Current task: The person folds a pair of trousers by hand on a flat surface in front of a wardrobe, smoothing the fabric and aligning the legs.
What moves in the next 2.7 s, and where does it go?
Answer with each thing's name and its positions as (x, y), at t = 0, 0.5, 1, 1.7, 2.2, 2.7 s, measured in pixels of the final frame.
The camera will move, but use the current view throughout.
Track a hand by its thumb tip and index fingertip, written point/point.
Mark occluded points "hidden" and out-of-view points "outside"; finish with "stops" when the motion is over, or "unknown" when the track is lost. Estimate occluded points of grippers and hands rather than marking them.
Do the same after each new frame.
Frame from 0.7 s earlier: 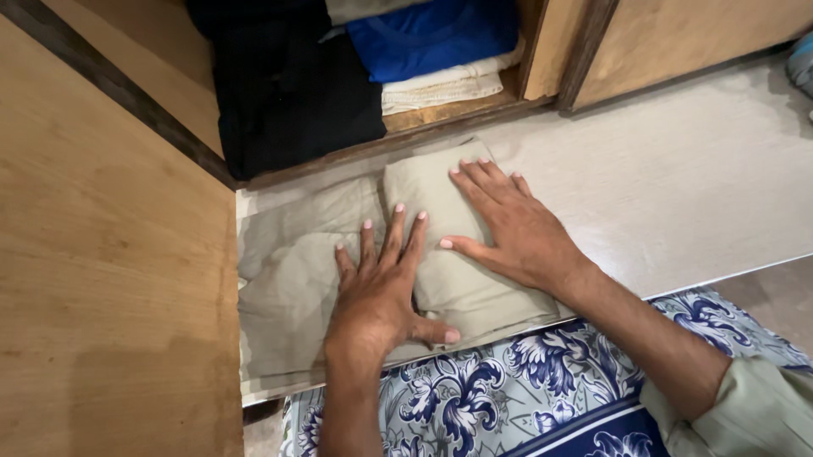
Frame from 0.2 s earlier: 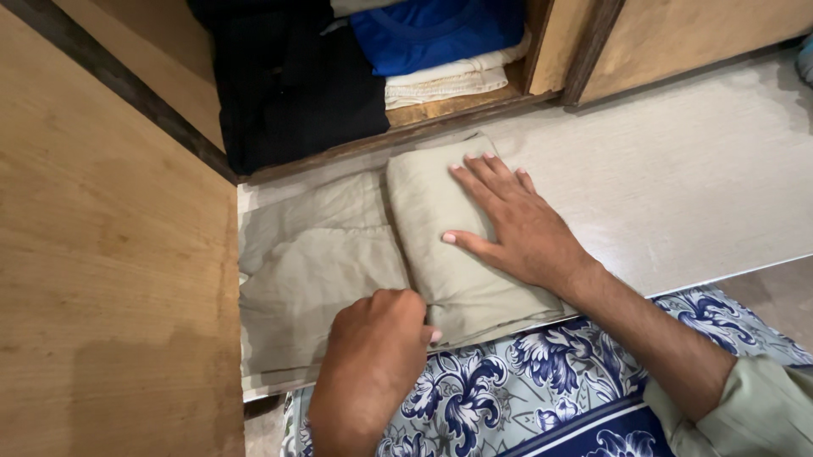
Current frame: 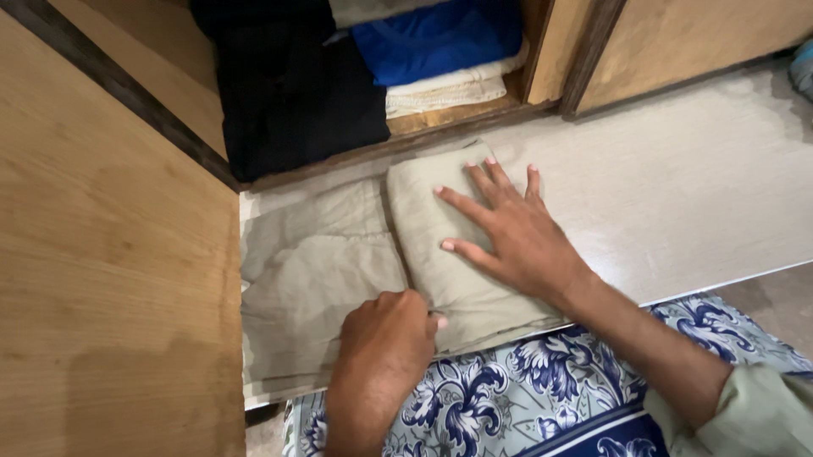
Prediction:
left hand: (442, 322)/(418, 337) (441, 341)/(419, 325) (417, 250)/(414, 249) (447, 223)/(426, 178) (458, 232)/(418, 181) (459, 232)/(418, 179)
right hand: (446, 248)/(438, 190) (434, 289)/(403, 236) (425, 324)/(409, 231) (429, 309)/(428, 222) (474, 202)/(484, 148) (502, 177)/(513, 155)

